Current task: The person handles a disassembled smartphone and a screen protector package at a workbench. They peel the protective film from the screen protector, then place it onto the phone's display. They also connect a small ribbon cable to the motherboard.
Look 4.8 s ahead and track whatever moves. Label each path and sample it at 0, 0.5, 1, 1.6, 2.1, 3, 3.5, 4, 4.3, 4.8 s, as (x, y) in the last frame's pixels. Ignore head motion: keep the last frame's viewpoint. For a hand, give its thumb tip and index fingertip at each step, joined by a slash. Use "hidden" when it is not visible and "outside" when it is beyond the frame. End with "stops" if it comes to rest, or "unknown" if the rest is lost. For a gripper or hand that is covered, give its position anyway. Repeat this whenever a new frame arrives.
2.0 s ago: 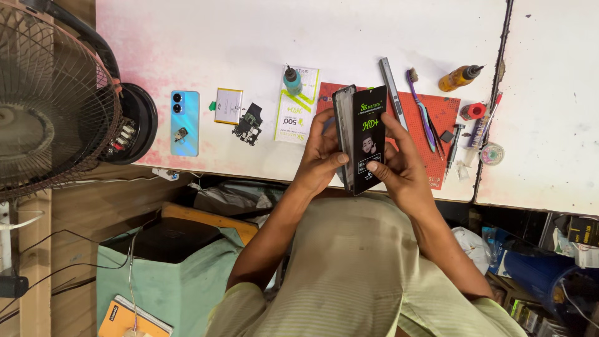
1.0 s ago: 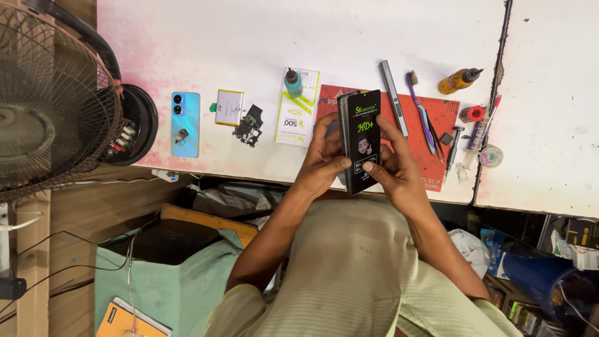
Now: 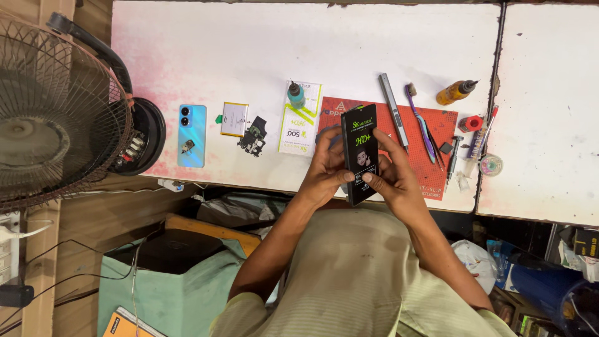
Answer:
black phone display panel with green HD+ printed film: (362, 153) (367, 146) (381, 152) (383, 163) (385, 156) (382, 166) (412, 178) (443, 185) stops
disassembled smartphone frame: (346, 154) (351, 147) (364, 154) (367, 165) (366, 157) hidden hidden hidden hidden hidden
left hand: (355, 176)/(346, 126) (359, 169)/(350, 119) (372, 176)/(363, 123) (376, 189)/(367, 135) (373, 168)/(367, 137) (365, 168)/(366, 153) (393, 171)/(395, 158) (427, 174)/(429, 164) (433, 173)/(434, 163) (432, 170)/(437, 163)
right hand: (363, 176)/(376, 131) (368, 170)/(380, 124) (381, 178)/(395, 130) (383, 188)/(397, 141) (383, 181)/(402, 140) (380, 188)/(399, 156) (438, 172)/(447, 141) (466, 160)/(467, 140) (469, 157)/(479, 137) (468, 154)/(483, 139)

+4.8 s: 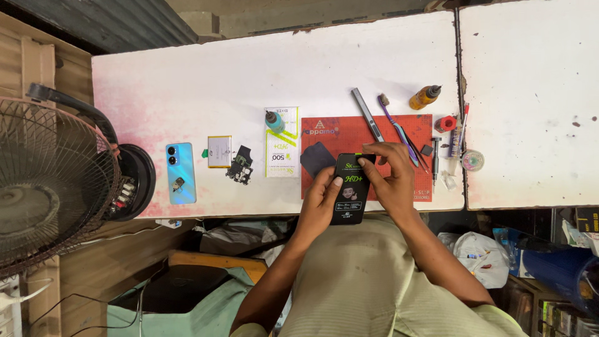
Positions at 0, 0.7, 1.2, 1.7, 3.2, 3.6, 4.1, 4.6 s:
black phone display panel with green HD+ printed film: (352, 188) (319, 177) (330, 173) (339, 180) (347, 170) (347, 169) (317, 169) (305, 173)
left hand: (339, 178)/(346, 170) (306, 182)/(306, 167) (320, 184)/(317, 169) (321, 195)/(324, 169) (335, 188)/(333, 165) (338, 187)/(335, 164) (309, 188)/(306, 167) (296, 185)/(297, 167)
right hand: (362, 160)/(366, 147) (322, 216)/(337, 171) (331, 212)/(344, 166) (344, 223)/(348, 176) (350, 214)/(356, 166) (350, 212)/(358, 165) (318, 209)/(321, 167) (307, 208)/(311, 170)

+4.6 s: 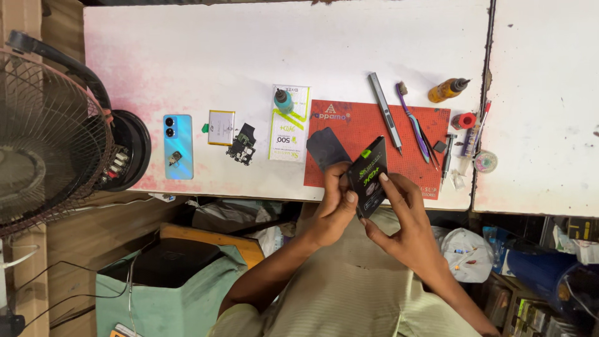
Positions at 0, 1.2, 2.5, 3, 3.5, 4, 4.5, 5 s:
black phone display panel with green HD+ printed film: (369, 177) (385, 186) (383, 171) (389, 174) (399, 184) (398, 188) (396, 190) (395, 175)
disassembled smartphone frame: hidden hidden hidden hidden (400, 176) (396, 185) (394, 189) (393, 175)
left hand: (354, 191)/(354, 166) (355, 174)/(366, 161) (356, 161)/(365, 150) (368, 165)/(368, 162) (388, 184)/(383, 179) (395, 200)/(386, 188) (396, 207)/(391, 184) (391, 196)/(389, 169)
right hand: (365, 222)/(382, 176) (421, 212)/(415, 192) (410, 214)/(412, 182) (418, 205)/(421, 183) (416, 204)/(429, 174) (404, 191)/(410, 167) (404, 188)/(403, 167) (396, 182)/(402, 156)

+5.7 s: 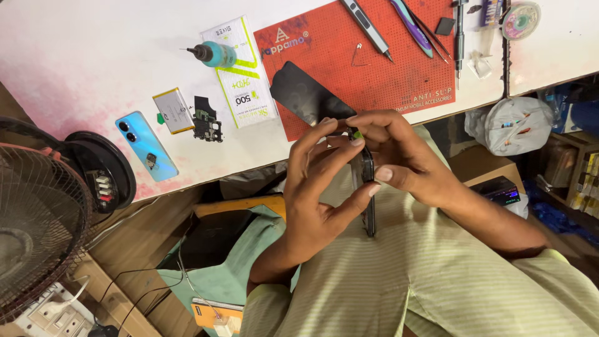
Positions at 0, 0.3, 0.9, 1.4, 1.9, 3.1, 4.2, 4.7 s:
black phone display panel with green HD+ printed film: (368, 183) (370, 186) (379, 183) (376, 178) (368, 184) (333, 162) (333, 150) (323, 127)
disassembled smartphone frame: (365, 183) (367, 186) (376, 183) (373, 178) (366, 185) (333, 177) (333, 154) (320, 131)
left hand: (373, 183)/(357, 142) (378, 192)/(362, 150) (389, 199)/(373, 155) (389, 199)/(367, 147) (365, 187)/(354, 144) (322, 198)/(280, 167) (301, 156)/(279, 136) (325, 125)/(272, 81)
right hand: (377, 174)/(354, 122) (379, 181)/(357, 129) (386, 183)/(368, 124) (386, 176)/(364, 119) (362, 162)/(355, 144) (389, 176)/(399, 161) (398, 158)/(401, 143) (372, 176)/(370, 149)

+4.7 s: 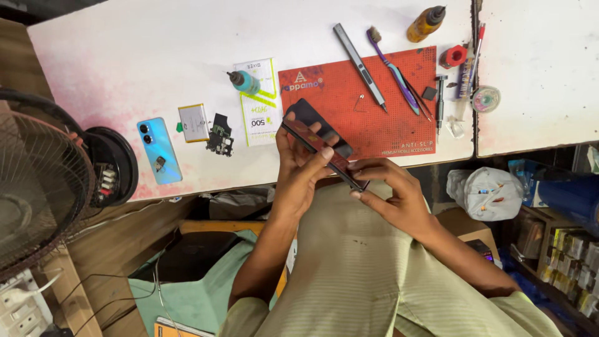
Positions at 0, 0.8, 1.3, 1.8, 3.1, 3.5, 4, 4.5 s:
black phone display panel with green HD+ printed film: (324, 154) (329, 166) (349, 158) (344, 158) (332, 160) (326, 162) (325, 162) (329, 168)
disassembled smartphone frame: (321, 157) (324, 171) (304, 157) (301, 150) (317, 166) (316, 168) (316, 167) (320, 175)
left hand: (326, 153)/(291, 117) (339, 191)/(307, 113) (321, 188)/(284, 105) (321, 185)/(286, 100) (328, 191)/(309, 102) (326, 197)/(313, 109) (328, 196)/(315, 110) (336, 216)/(318, 130)
right hand: (356, 197)/(357, 176) (350, 194)/(341, 154) (370, 197)/(369, 160) (367, 195)/(363, 156) (352, 189)/(345, 139) (346, 190)/(339, 152) (342, 198)/(333, 154) (345, 220)/(338, 168)

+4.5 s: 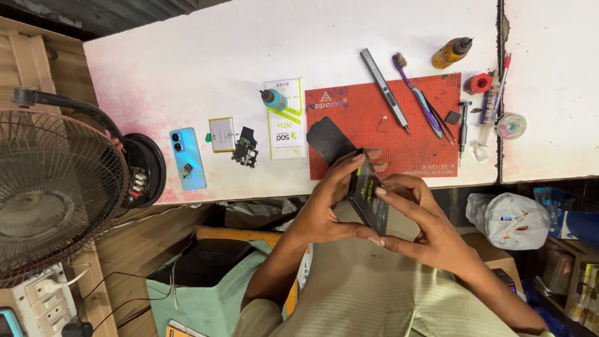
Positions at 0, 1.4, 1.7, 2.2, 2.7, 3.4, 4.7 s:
black phone display panel with green HD+ printed film: (369, 194) (365, 189) (364, 194) (363, 196) (357, 196) (359, 206) (374, 208)
disassembled smartphone frame: (359, 200) hidden hidden hidden hidden (362, 196) (376, 201)
left hand: (374, 241)/(363, 159) (350, 186)/(361, 148) (347, 193)/(361, 155) (349, 196)/(363, 159) (339, 193)/(350, 162) (317, 188)/(337, 162) (326, 189)/(327, 176)
right hand: (380, 245)/(377, 194) (370, 223)/(371, 195) (371, 223)/(371, 200) (370, 226)/(370, 202) (368, 225)/(368, 203) (413, 229)/(407, 215) (425, 229)/(427, 211)

